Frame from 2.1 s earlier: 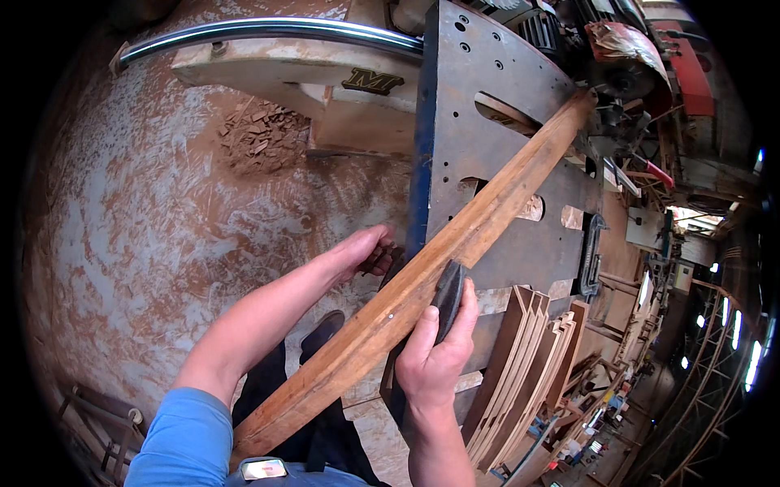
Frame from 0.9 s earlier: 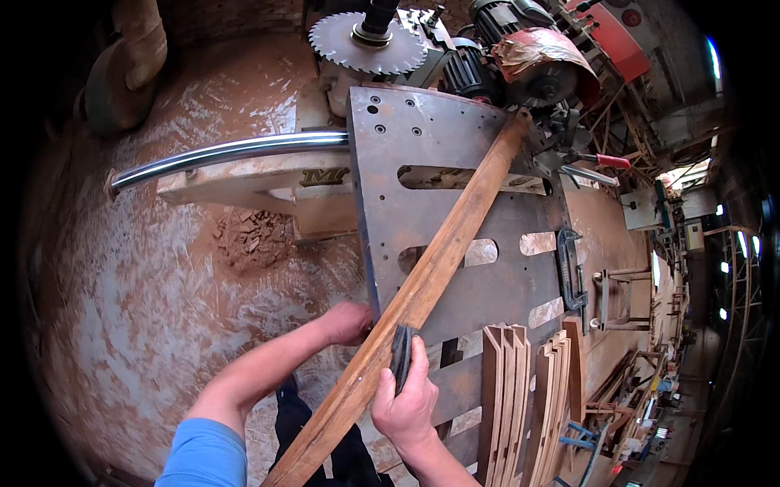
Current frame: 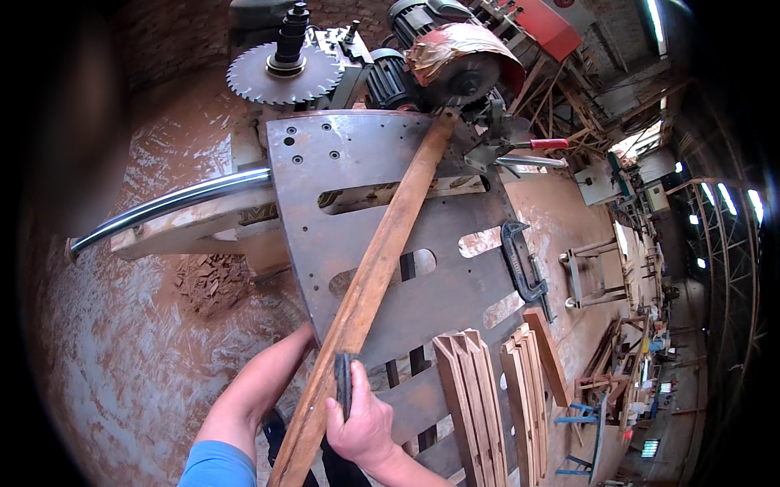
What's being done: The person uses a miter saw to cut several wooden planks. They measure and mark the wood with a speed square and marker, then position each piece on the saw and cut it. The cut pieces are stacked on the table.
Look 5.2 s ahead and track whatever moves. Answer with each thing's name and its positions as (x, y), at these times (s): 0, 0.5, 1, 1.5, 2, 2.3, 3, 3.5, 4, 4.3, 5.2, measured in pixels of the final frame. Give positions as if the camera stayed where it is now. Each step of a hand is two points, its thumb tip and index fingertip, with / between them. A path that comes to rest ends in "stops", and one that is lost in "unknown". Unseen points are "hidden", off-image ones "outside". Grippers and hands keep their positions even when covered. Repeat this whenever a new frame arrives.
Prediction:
short grooved wooden plank: (487, 404) (487, 404) (487, 404) (487, 404) (487, 404) (487, 404) (487, 404) (487, 404) (487, 404) (487, 404) (498, 425)
left hand: (349, 345)/(353, 337) (355, 343)/(357, 337) (353, 328)/(354, 324) (202, 362)/(206, 354) outside outside outside outside outside (468, 458)/(455, 467) (492, 467)/(476, 470)
right hand: (329, 400)/(361, 360) (322, 403)/(354, 362) (307, 402)/(341, 355) (297, 380)/(334, 337) outside outside outside/(519, 483) (538, 464)/(533, 461) (555, 420)/(549, 417) (551, 409)/(545, 405) (566, 330)/(560, 328)

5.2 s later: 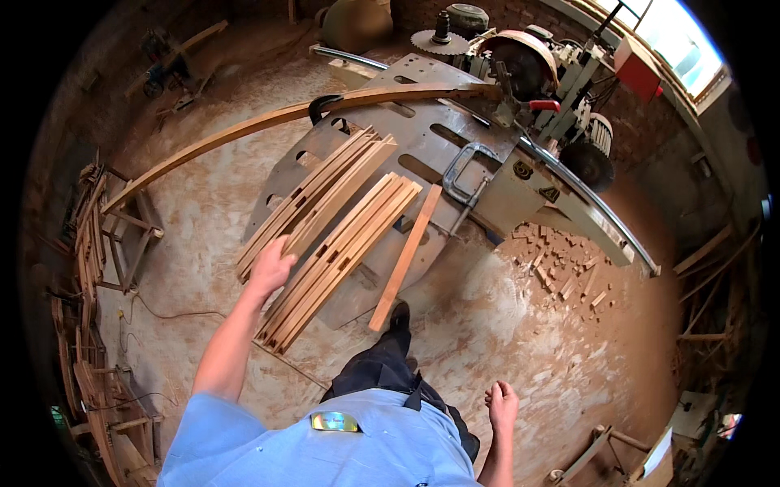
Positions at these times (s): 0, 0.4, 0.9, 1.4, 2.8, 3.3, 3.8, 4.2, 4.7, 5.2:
short grooved wooden plank: (329, 207) (343, 213) (416, 228) (443, 255) (362, 177) (356, 191) (333, 249) (321, 238) stops
left hand: (289, 256)/(287, 239) (313, 273)/(316, 253) (359, 326)/(352, 293) (418, 294)/(414, 249) (349, 194)/(348, 175) (354, 201)/(352, 182) (328, 270)/(318, 252) (348, 314)/(345, 325) (455, 467)/(455, 471) (362, 461)/(373, 459)
right hand: (495, 383)/(495, 380) (488, 302)/(490, 295) (457, 197)/(448, 184) (513, 201)/(497, 203) (525, 226)/(516, 230) (529, 235)/(522, 242) (530, 252)/(527, 260) (517, 277)/(516, 280) (414, 371)/(420, 376) (299, 415)/(310, 420)

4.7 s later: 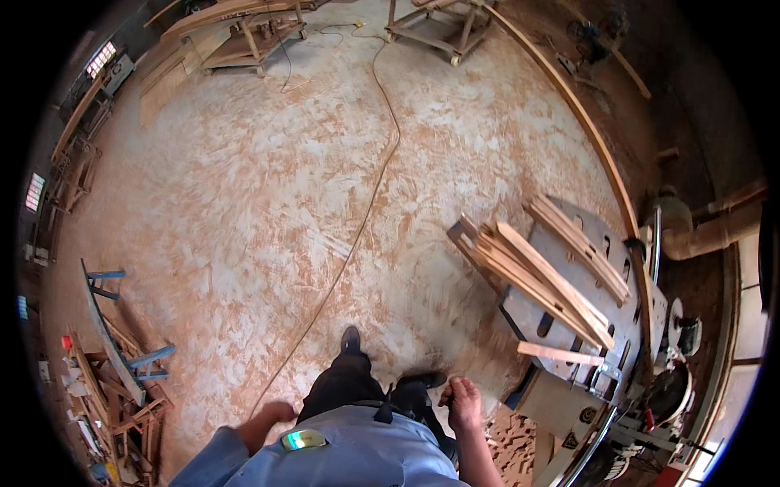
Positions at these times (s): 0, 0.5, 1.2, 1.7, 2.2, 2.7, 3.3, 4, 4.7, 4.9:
left hand: (299, 415)/(290, 414) (301, 325)/(303, 335) (285, 177)/(288, 185) (316, 86)/(316, 91) (348, 69)/(344, 75) (424, 15)/(421, 14) (439, 18)/(437, 10) (442, 6)/(442, 1) outside outside
right hand: (455, 378)/(450, 384) (383, 266)/(382, 280) (390, 108)/(392, 110) (409, 60)/(407, 65) (445, 30)/(444, 36) (457, 26)/(454, 30) (488, 23)/(486, 25) (511, 38)/(508, 38) (505, 36)/(501, 37) (508, 33)/(503, 35)

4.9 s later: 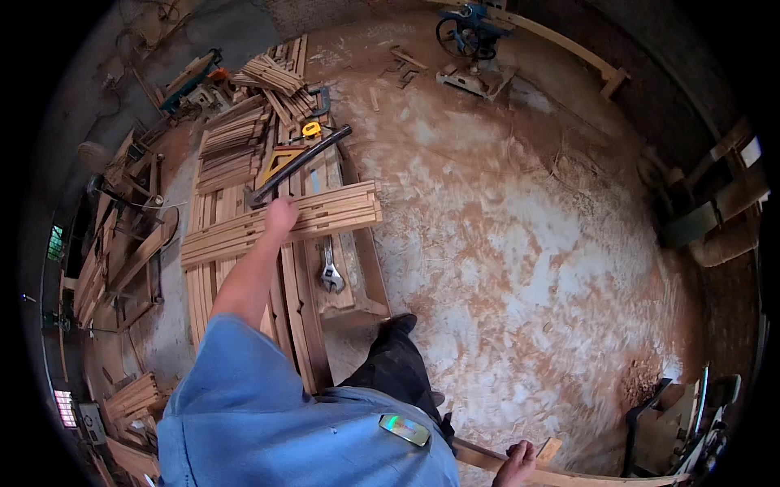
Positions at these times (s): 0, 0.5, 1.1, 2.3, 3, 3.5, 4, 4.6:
yellow speed square: (278, 164) (278, 164) (278, 164) (278, 164) (286, 163) hidden hidden outside
black marker: hidden (288, 141) (288, 141) (300, 154) hidden hidden hidden outside
steel ruler: hidden hidden (339, 177) hidden hidden hidden hidden (491, 479)
left hand: (295, 205)/(293, 202) (328, 189)/(324, 190) (335, 183)/(333, 183) (291, 161)/(294, 149) (290, 159)/(288, 156) unknown
right hand: (522, 443)/(513, 447) (520, 404)/(508, 413) (518, 358)/(508, 372) (511, 368)/(502, 382) (506, 374)/(501, 383) (491, 362)/(491, 368) (489, 406)/(487, 406) (514, 486)/(517, 470)

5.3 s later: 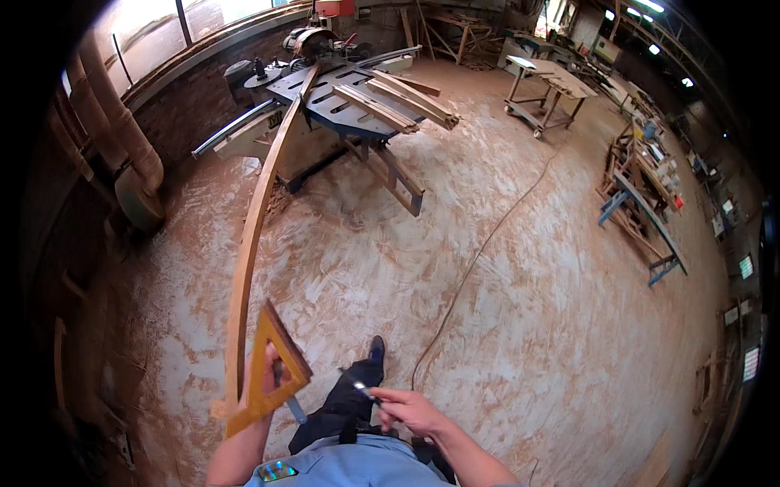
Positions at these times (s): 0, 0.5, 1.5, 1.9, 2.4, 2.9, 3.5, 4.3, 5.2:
yellow speed square: (271, 370) (401, 208) (440, 88) (408, 66) (387, 88) (380, 94) stops
black marker: (362, 388) (529, 299) (531, 137) (506, 107) (445, 71) (410, 71) (388, 72) (385, 66) (380, 63)
steel ruler: (294, 405) (396, 229) (454, 102) (430, 96) (403, 90) (401, 88) (399, 84) stops
left hand: (273, 346)/(288, 350) (403, 199)/(408, 206) (434, 88)/(437, 90) (421, 68)/(416, 69) (398, 87)/(396, 85) (395, 89)/(390, 86) stops
right hand: (381, 404)/(368, 396) (521, 309)/(524, 302) (521, 131)/(521, 132) (498, 105)/(496, 107) (446, 74)/(443, 76) (414, 73)/(413, 76) (392, 72)/(390, 75) (388, 70)/(389, 72) (381, 68)/(382, 70)

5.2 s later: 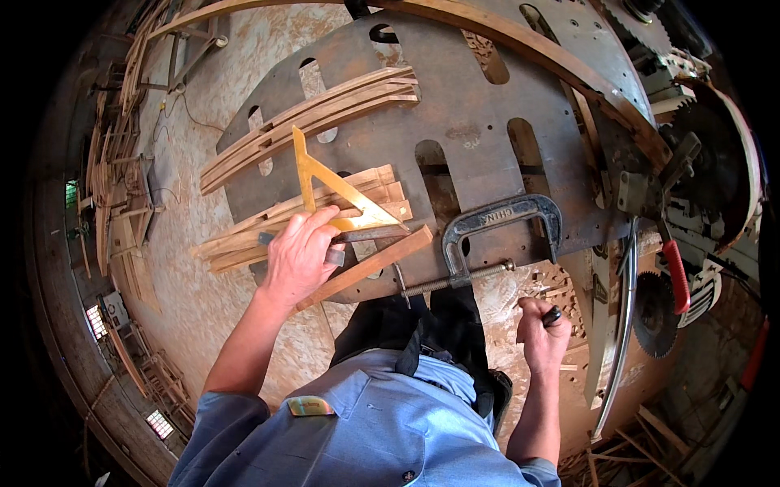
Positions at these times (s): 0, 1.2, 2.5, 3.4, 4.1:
yellow speed square: (335, 197) (336, 197) (333, 197) (240, 105) (273, 78)
black marker: (550, 318) (525, 234) (451, 222) (540, 243) (510, 216)
steel ruler: (302, 248) (304, 249) (308, 248) (263, 126) hidden
left hand: (335, 245)/(331, 232) (338, 248)/(334, 236) (339, 249)/(336, 236) (263, 138)/(252, 129) (293, 105)/(281, 108)
right hand: (529, 305)/(519, 303) (500, 219)/(498, 215) (414, 221)/(422, 213) (519, 219)/(504, 231) (481, 223)/(476, 231)

